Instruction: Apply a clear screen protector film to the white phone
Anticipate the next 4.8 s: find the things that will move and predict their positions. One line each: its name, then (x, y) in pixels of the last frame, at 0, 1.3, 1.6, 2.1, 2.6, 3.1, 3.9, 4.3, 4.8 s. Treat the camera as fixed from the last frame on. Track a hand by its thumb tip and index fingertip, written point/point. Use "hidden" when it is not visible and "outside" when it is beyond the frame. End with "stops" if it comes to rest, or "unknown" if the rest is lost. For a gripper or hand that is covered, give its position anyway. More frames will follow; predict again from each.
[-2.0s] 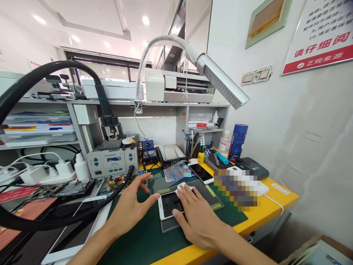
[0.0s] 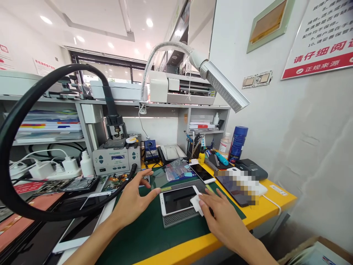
small white cleaning cloth: (197, 204) (191, 187) (181, 189) (160, 199) (170, 202) (191, 192) (182, 203) (163, 212) (173, 212)
right hand: (199, 202)/(194, 197) (188, 203)/(190, 185) (176, 207)/(180, 186) (155, 220)/(159, 193) (167, 226)/(168, 198) (188, 208)/(190, 187) (175, 229)/(181, 200) (155, 239)/(161, 207) (172, 236)/(171, 207)

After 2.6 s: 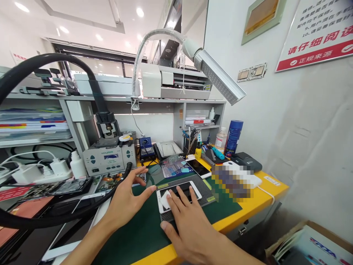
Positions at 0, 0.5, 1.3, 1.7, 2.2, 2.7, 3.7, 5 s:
small white cleaning cloth: (167, 199) (189, 188) (181, 199) (161, 210) (171, 209) (197, 197) (164, 192) (204, 169)
right hand: (164, 224)/(165, 195) (186, 205)/(187, 183) (173, 226)/(178, 196) (153, 238)/(158, 205) (170, 234)/(169, 205) (196, 214)/(194, 193) (158, 213)/(161, 188) (204, 172)/(201, 165)

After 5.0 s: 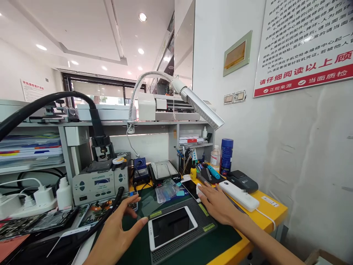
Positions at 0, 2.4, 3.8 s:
clear screen protector film: (154, 202) (174, 221) (176, 223)
left hand: (144, 213)/(138, 196) (154, 241)/(156, 210) (154, 248)/(156, 212)
right hand: (198, 194)/(195, 187) (196, 221)/(184, 198) (198, 223)/(187, 202)

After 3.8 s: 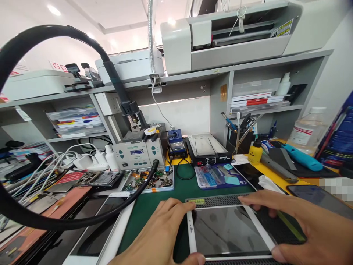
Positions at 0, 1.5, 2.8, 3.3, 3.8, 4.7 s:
left hand: (195, 261)/(197, 206) (194, 262)/(198, 219) (197, 261)/(197, 216) (195, 261)/(198, 216) (192, 262)/(197, 220) (185, 253)/(196, 219)
right hand: (275, 246)/(246, 200) (271, 245)/(245, 202) (270, 245)/(244, 201) (271, 244)/(244, 201) (273, 246)/(245, 200) (277, 260)/(242, 203)

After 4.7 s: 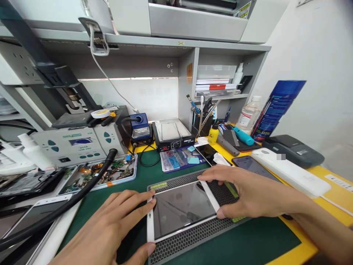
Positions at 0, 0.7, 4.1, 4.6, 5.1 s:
right hand: (220, 218)/(199, 179) (218, 210)/(201, 178) unknown

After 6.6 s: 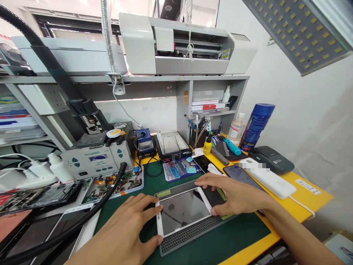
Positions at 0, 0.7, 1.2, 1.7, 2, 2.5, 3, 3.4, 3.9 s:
small white cleaning cloth: (214, 169) (214, 169) (214, 169) (214, 169) (214, 169) (214, 169) (210, 169) (203, 196) (203, 196)
left hand: (160, 235)/(165, 214) (159, 236)/(165, 212) (159, 239)/(164, 213) (162, 242)/(167, 209) (177, 238)/(184, 204) (176, 227)/(189, 208) (178, 230)/(189, 208) stops
right hand: (214, 214)/(195, 184) (207, 204)/(195, 180) (206, 202)/(195, 183) (207, 203)/(196, 195) (208, 204)/(196, 195) (208, 199)/(198, 191) (210, 171)/(211, 175) (201, 200)/(203, 198) (206, 208)/(204, 202)

